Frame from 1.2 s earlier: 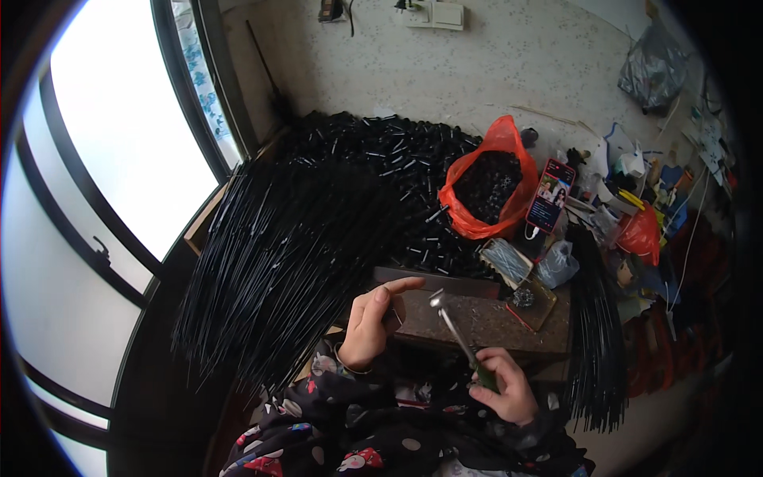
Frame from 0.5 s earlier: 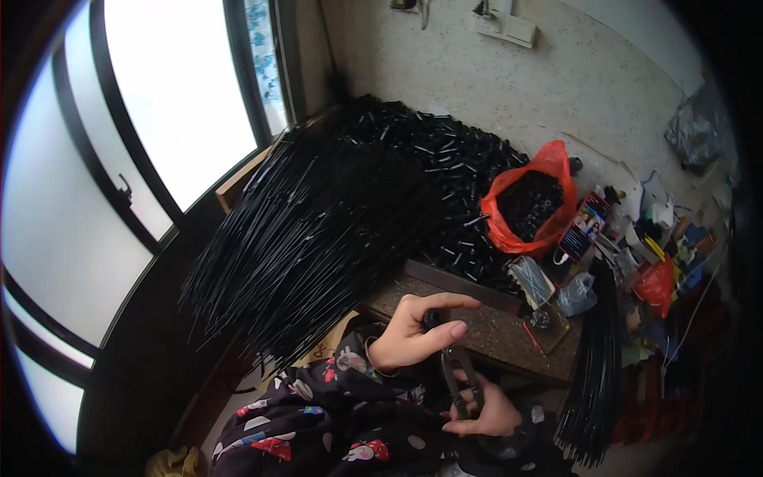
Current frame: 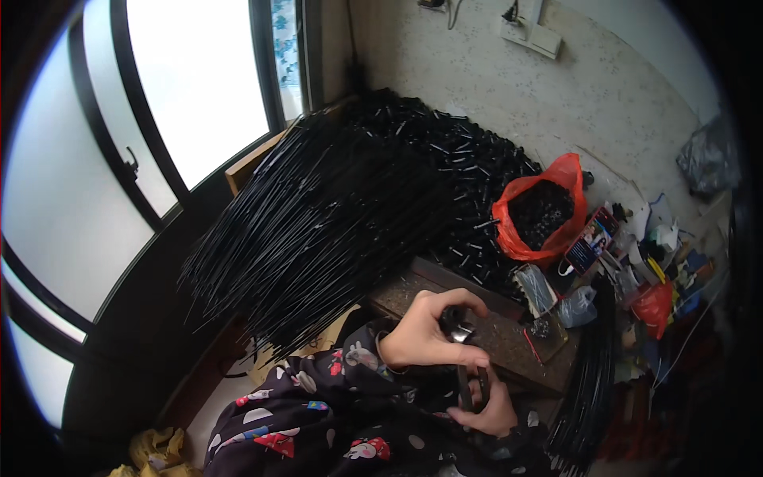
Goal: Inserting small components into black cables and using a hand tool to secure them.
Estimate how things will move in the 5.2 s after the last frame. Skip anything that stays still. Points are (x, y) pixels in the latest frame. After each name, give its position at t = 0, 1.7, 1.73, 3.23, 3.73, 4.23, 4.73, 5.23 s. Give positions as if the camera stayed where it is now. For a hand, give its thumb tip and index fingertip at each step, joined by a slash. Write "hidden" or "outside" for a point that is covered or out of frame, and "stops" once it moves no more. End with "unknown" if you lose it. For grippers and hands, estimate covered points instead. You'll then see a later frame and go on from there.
green-handled pincers: (470, 367) (545, 340) (544, 339) (565, 391) (469, 381) (481, 379) (469, 378) (466, 378)
black umbrella rib assembly with hub: (453, 320) (463, 335) (463, 333) (491, 362) (456, 326) (462, 333) (448, 330) (447, 326)
left hand: (485, 361)/(484, 314) (493, 353)/(495, 309) (492, 353)/(494, 310) (510, 390)/(521, 324) (481, 361)/(493, 309) (489, 348)/(488, 326) (491, 344)/(480, 315) (490, 346)/(475, 332)
right hand: (464, 409)/(470, 386) (545, 344)/(553, 338) (543, 345)/(551, 337) (490, 365)/(515, 360) (466, 416)/(460, 402) (480, 414)/(477, 399) (460, 407)/(471, 374) (462, 403)/(471, 374)

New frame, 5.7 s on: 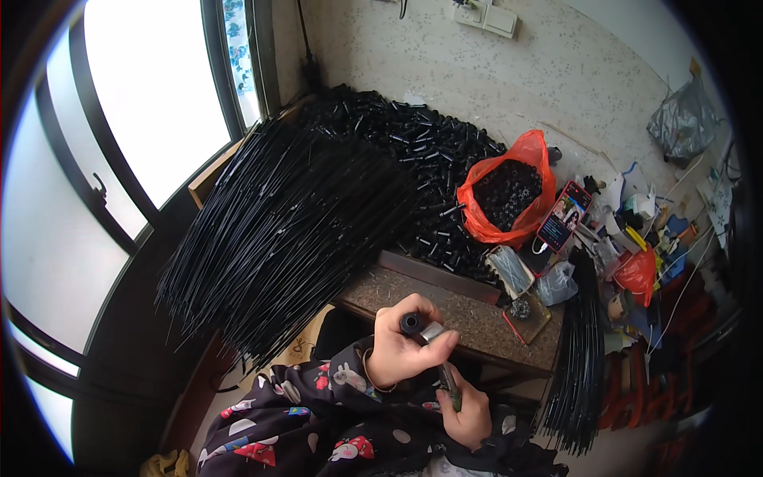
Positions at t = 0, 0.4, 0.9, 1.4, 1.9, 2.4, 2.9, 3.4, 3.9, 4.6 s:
green-handled pincers: (445, 370) (464, 322) (468, 321) (474, 334) stops
black umbrella rib assembly with hub: (412, 324) (395, 311) (370, 291) (627, 311) hidden hidden hidden hidden hidden (547, 402)
bundle of assembled black umbrella ribs: (578, 354) (578, 354) (578, 354) (578, 354) (573, 354) (588, 349) (690, 267) (714, 307) (664, 437) (551, 435)
left hand: (454, 335)/(437, 325) (425, 304)/(431, 299) (355, 288)/(383, 242) (548, 325)/(546, 297) (576, 354)/(567, 366) (585, 371)/(572, 346) (638, 344)/(656, 290) (705, 331)/(719, 279) (680, 425)/(695, 405) (534, 441)/(546, 429)
right hand: (440, 394)/(444, 363) (463, 351)/(477, 336) (453, 355)/(474, 331) (611, 357)/(617, 349) (583, 352)/(590, 347) (588, 366)/(587, 357) (643, 333)/(656, 306) unknown

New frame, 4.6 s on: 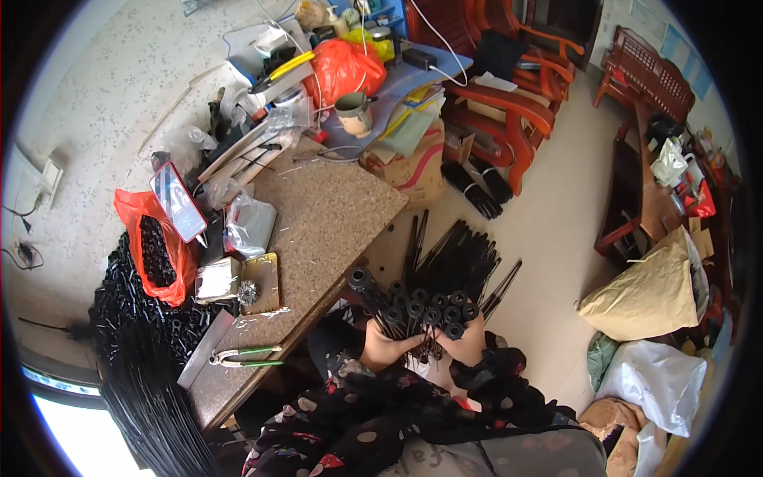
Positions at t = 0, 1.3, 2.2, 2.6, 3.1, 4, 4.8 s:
black umbrella rib assembly with hub: (376, 304) hidden (402, 343) (411, 349) (410, 349) (421, 344) (411, 336)
bundle of assembled black umbrella ribs: (432, 312) (405, 353) (437, 325) (428, 290) (439, 313) (456, 321) (432, 281)
left hand: (425, 336)/(419, 314) (409, 342)/(409, 335) (414, 352)/(415, 346) (418, 357)/(418, 344) (413, 357)/(413, 342) (417, 357)/(418, 341) (417, 344)/(421, 344)
right hand: (429, 326)/(441, 306) (434, 275)/(439, 255) (418, 338)/(421, 314) (416, 287)/(420, 269) (422, 294)/(420, 275) (433, 296)/(426, 274) (449, 395)/(454, 357)

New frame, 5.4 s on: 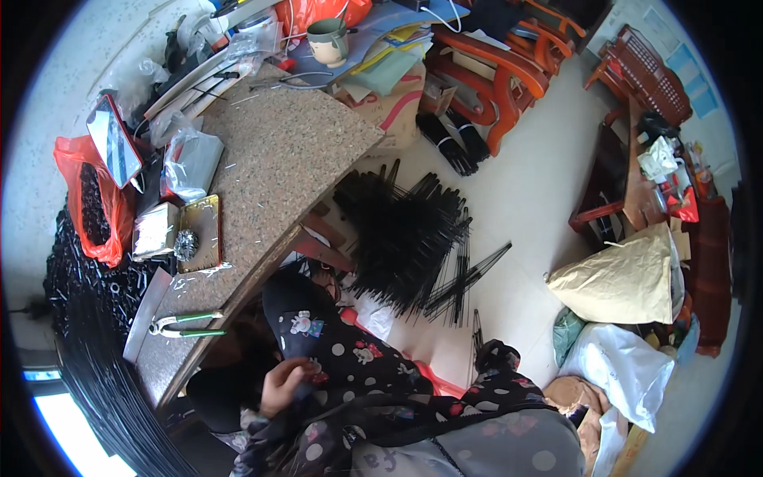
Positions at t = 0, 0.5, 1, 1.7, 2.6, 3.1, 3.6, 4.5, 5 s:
black umbrella rib assembly with hub: (478, 336) (442, 308) (490, 213) (344, 145) (308, 148) stops
left hand: (301, 370)/(308, 361) (292, 389)/(296, 384) (283, 401)/(282, 393) (145, 423)/(147, 418) (119, 414)/(118, 416) (113, 407)/(113, 414) (129, 404)/(128, 406) (124, 415)/(119, 419) (122, 415)/(116, 420)
right hand: (481, 339)/(488, 331) (488, 339)/(493, 332) (475, 255)/(486, 237) (390, 143)/(385, 114) (205, 315)/(192, 317) (214, 308)/(201, 308) (209, 309)/(198, 309) (206, 318)/(196, 316) (206, 318)/(196, 314)

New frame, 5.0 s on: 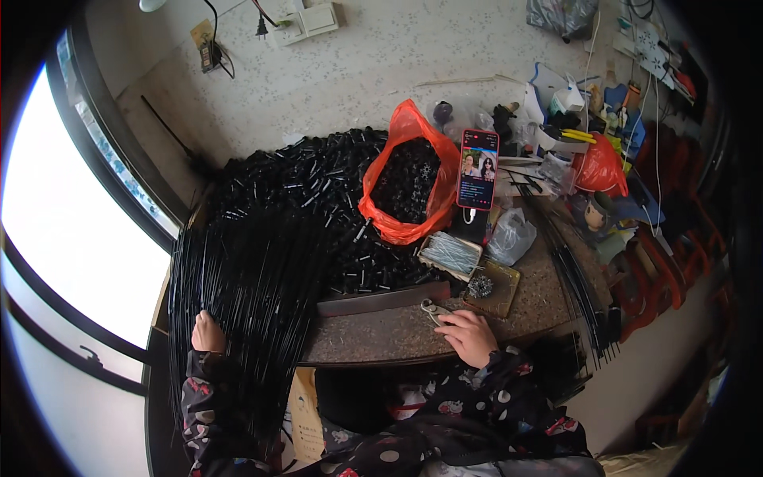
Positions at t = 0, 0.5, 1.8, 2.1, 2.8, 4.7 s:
left hand: (221, 320)/(210, 317) (237, 326)/(225, 330) (233, 331)/(221, 334) (233, 332)/(220, 336) (232, 332)/(220, 335) (186, 285)/(184, 288)
right hand: (449, 338)/(440, 330) (486, 227)/(481, 208) (490, 214)/(486, 199) (481, 212)/(476, 194) (476, 208)/(474, 193) (465, 343)/(452, 329)

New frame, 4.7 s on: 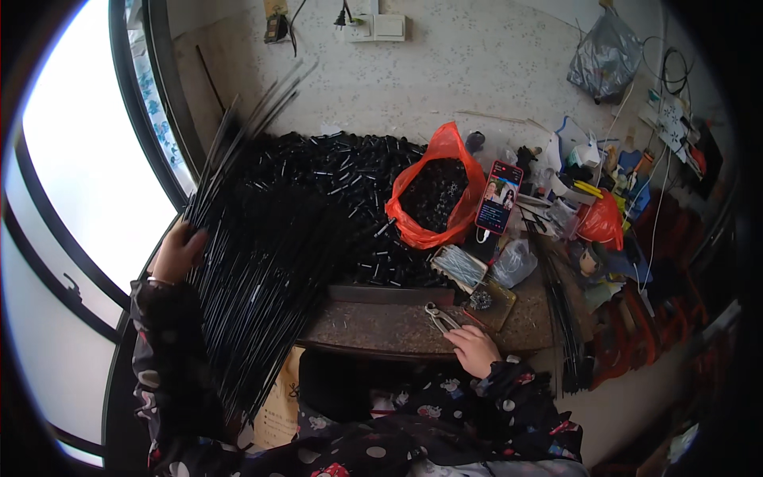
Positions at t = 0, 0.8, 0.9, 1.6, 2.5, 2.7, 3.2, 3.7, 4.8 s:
handful of thin black ribs: (212, 185) (400, 212) (399, 215) (389, 249) (396, 327) (402, 322) (390, 316) (387, 321) (388, 298)
left hand: (206, 233)/(202, 237) (412, 236)/(394, 242) (416, 235)/(399, 240) (403, 267)/(421, 265) (403, 363)/(409, 337) (397, 372)/(420, 332) (400, 367)/(412, 359) (399, 367)/(415, 352) (399, 344)/(412, 329)
right hand: (458, 349)/(448, 335) (407, 337)/(413, 304) (400, 331)/(409, 296) (396, 349)/(394, 340) (467, 256)/(409, 266) (471, 312)/(412, 333) (402, 249)/(403, 245) (394, 260)/(378, 253) (459, 276)/(463, 272)

